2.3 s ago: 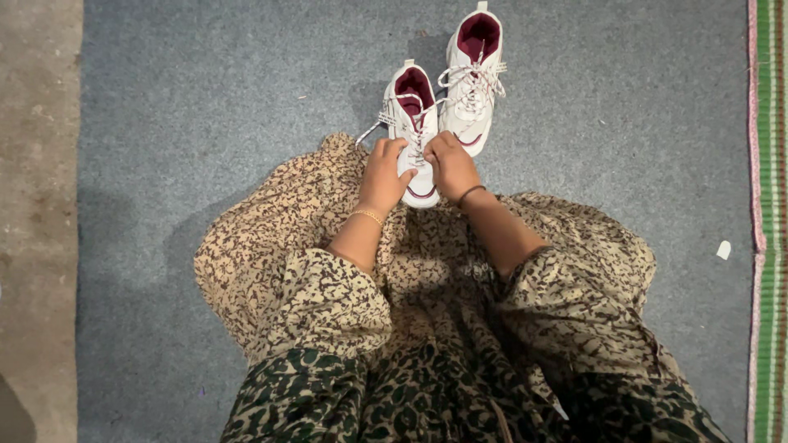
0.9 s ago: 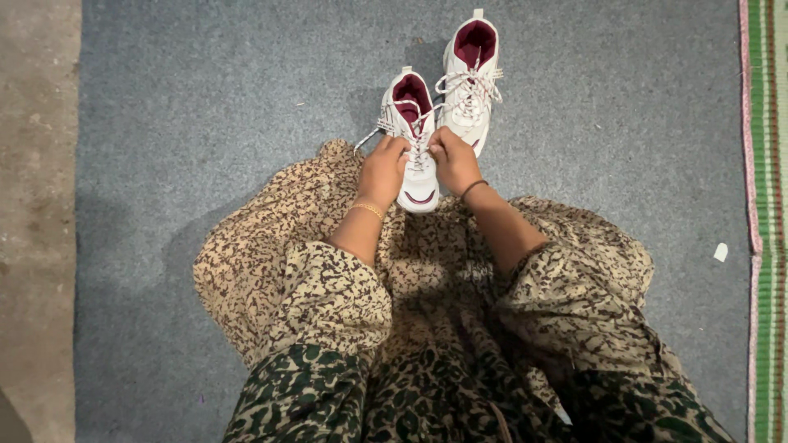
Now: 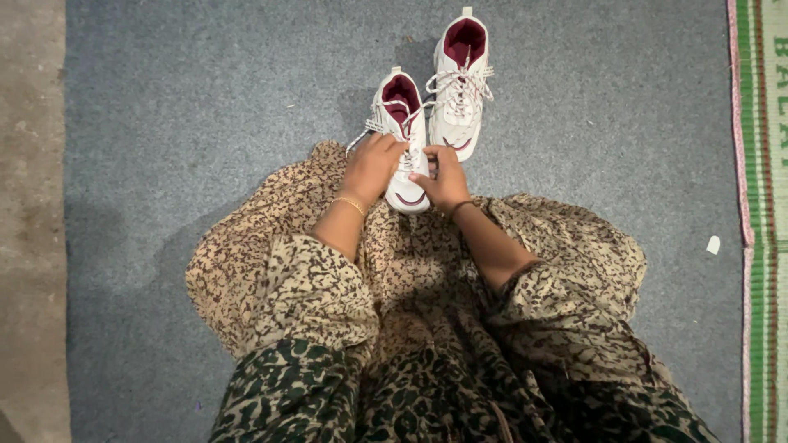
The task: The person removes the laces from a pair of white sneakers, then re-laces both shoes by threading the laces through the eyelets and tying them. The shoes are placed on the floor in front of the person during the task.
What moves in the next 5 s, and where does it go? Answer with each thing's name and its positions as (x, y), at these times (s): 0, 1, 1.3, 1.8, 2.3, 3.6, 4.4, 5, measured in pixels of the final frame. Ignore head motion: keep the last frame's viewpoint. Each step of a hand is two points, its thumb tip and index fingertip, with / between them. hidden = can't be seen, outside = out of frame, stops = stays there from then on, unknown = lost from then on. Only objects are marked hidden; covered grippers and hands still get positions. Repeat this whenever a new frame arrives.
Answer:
left hand: (397, 159)/(404, 149) (398, 150)/(401, 145) (392, 141)/(391, 138) (406, 178)/(398, 135) (406, 177)/(399, 133) (390, 134)/(388, 131) (394, 134)/(391, 127) (403, 124)/(400, 114)
right hand: (413, 179)/(427, 153) (414, 180)/(428, 153) (411, 175)/(425, 150) (415, 154)/(413, 148) (425, 139)/(426, 138) (416, 139)/(411, 130) (427, 130)/(430, 122) (425, 111)/(426, 103)

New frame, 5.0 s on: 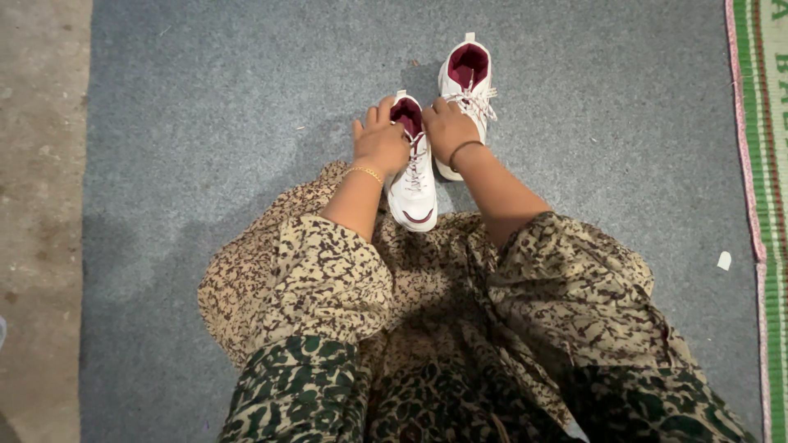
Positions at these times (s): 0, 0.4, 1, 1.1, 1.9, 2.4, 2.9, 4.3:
white speckled shoelace: (412, 153) (413, 148) (414, 161) (414, 164) (418, 170) (432, 155) (430, 169) (408, 151)
left hand: (406, 141)/(403, 132) (402, 133)/(399, 120) (408, 117)/(404, 116) (408, 128)/(407, 126) (411, 163)/(408, 169) (436, 164)/(442, 152) (434, 174)/(425, 164) (263, 162)/(265, 152)
right hand: (428, 128)/(428, 120) (410, 121)/(412, 115) (430, 163)/(427, 141) (430, 162)/(427, 142) (450, 180)/(445, 190) (488, 148)/(469, 153) (440, 170)/(432, 157) (542, 142)/(549, 137)

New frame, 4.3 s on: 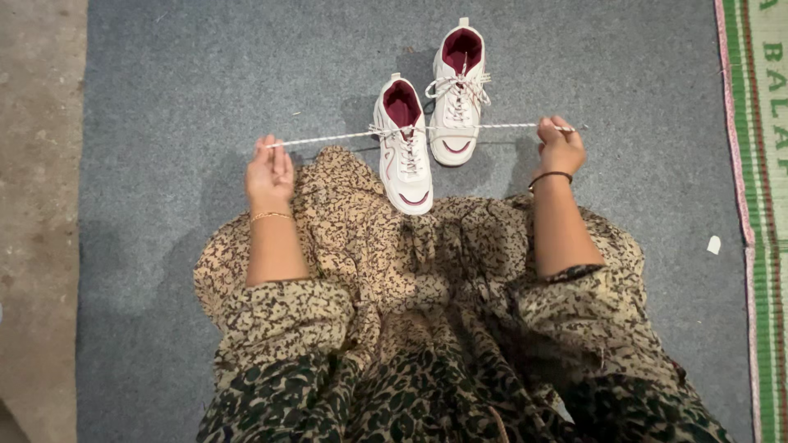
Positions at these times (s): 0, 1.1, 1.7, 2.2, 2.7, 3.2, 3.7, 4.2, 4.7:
left hand: (260, 146)/(262, 136) (389, 155)/(388, 157) (383, 151)/(377, 155) (395, 124)/(405, 128) (391, 132)/(396, 111) (414, 132)/(408, 130) (400, 131)/(399, 119) (401, 127)/(411, 121) (388, 145)/(388, 137)
right hand: (545, 122)/(553, 117) (424, 151)/(422, 147) (441, 140)/(441, 150) (440, 119)/(430, 125) (437, 127)/(436, 109) (420, 121)/(414, 129) (416, 137)/(412, 137) (416, 142)/(416, 135) (423, 151)/(428, 145)

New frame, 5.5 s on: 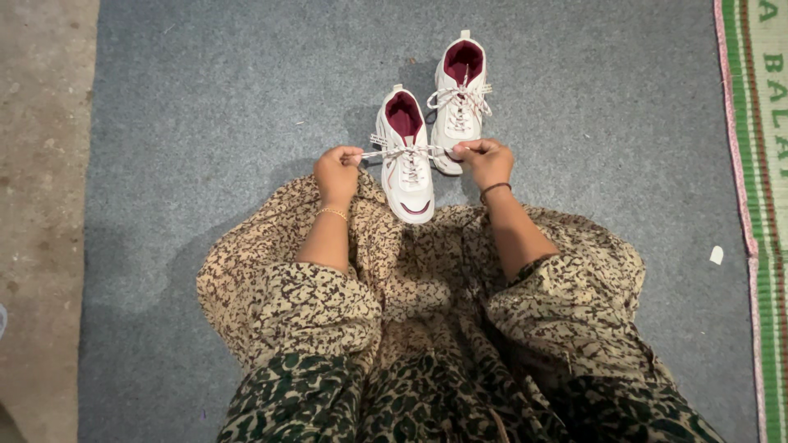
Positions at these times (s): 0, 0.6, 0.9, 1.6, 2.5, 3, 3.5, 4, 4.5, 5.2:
white sneaker with maroon lining: (406, 155) (406, 155) (406, 155) (406, 155) (406, 155) (409, 158) (399, 123) (421, 85) (431, 91) (453, 83)
white speckled shoelace: (408, 151) (412, 150) (413, 147) (409, 151) (415, 158) (411, 162) (395, 125) (434, 58) (451, 60) (465, 50)
left hand: (358, 156)/(359, 152) (415, 134)/(411, 121) (406, 143)/(397, 114) (389, 167)/(397, 134) (409, 176)/(418, 156) (403, 182)/(375, 170) (408, 165)/(401, 159) (340, 39)/outside (354, 33)/outside (389, 62)/(405, 26)
right hand: (456, 150)/(462, 147) (419, 168)/(423, 164) (400, 175)/(395, 174) (421, 159)/(421, 153) (422, 153)/(427, 141) (438, 176)/(437, 180) (425, 153)/(427, 131) (500, 124)/(462, 84) (513, 135)/(473, 81) (483, 152)/(479, 83)

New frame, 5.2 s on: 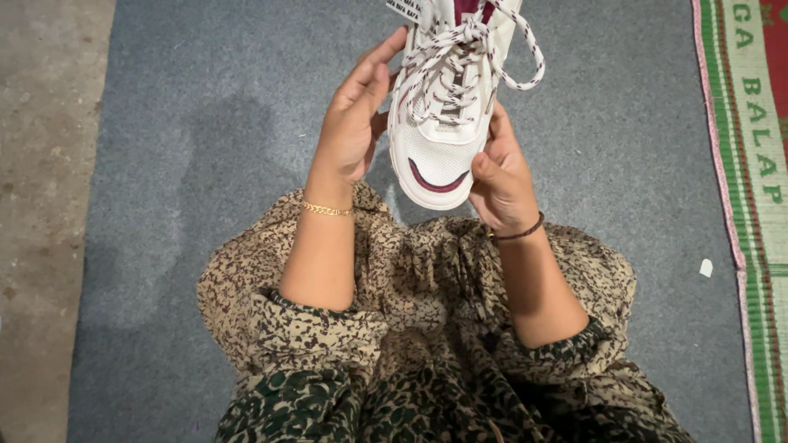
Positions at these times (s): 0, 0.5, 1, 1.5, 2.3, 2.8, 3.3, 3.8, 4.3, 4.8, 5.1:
white sneaker with maroon lining: (448, 89) (460, 98) (453, 88) (415, 89) (383, 122) (375, 130) stops
white sneaker with maroon lining: (461, 112) (461, 112) (461, 112) (461, 112) (458, 116) (467, 93) (436, 72) (440, 87) stops
white speckled shoelace: (461, 59) (500, 48) (460, 54) (428, 68) (389, 123) (389, 125) hidden hidden hidden hidden hidden
left hand: (387, 70)/(403, 36) (412, 121)/(337, 29) (394, 105)/(342, 43) (417, 158)/(384, 86) (390, 169)/(355, 137) (384, 135)/(343, 102) (431, 100)/(411, 58) (438, 128)/(401, 73) (440, 131)/(404, 72) (443, 129)/(406, 72) (439, 123)/(412, 76)
right hand: (478, 155)/(474, 91) (550, 120)/(491, 90) (501, 140)/(481, 100) (446, 144)/(448, 97) (461, 161)/(479, 164) (476, 147)/(470, 150) (474, 127)/(525, 84) (457, 63)/(474, 66) (486, 70)/(486, 43) (462, 82)/(476, 71) (443, 88)/(439, 61)

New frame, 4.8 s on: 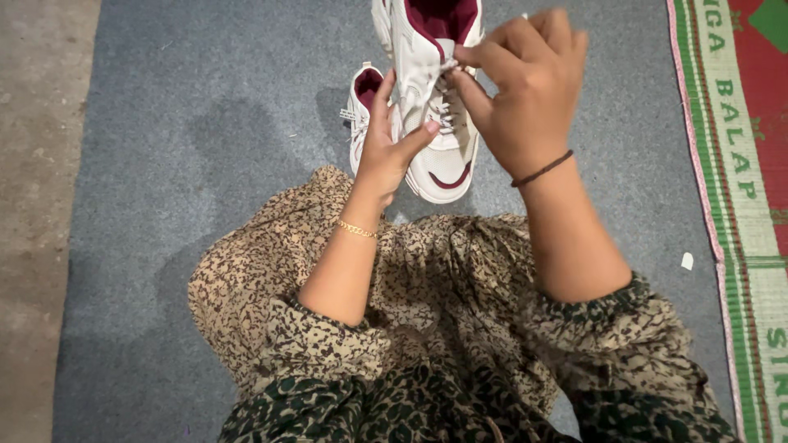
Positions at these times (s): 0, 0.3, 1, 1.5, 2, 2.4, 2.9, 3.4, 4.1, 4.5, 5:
white sneaker with maroon lining: (435, 89) (432, 92) (423, 81) (443, 92) (472, 89) (473, 92) (446, 106) (451, 104) (438, 105) (433, 114) (439, 131)
left hand: (436, 128)/(398, 72) (431, 123)/(404, 76) (421, 111)/(395, 66) (428, 121)/(403, 63) (427, 124)/(411, 55) (424, 119)/(409, 53) (382, 109)/(411, 98) (395, 123)/(410, 98) (399, 134)/(398, 98) (399, 141)/(400, 113) (420, 169)/(415, 143)
right hand: (454, 81)/(469, 69) (436, 87)/(432, 59) (402, 163)/(407, 87) (500, 75)/(471, 50) (527, 61)/(483, 39) (524, 67)/(488, 45) (514, 131)/(538, 63) (510, 128)/(533, 64) (483, 114)/(468, 92) (448, 156)/(455, 119) (449, 158)/(455, 142)

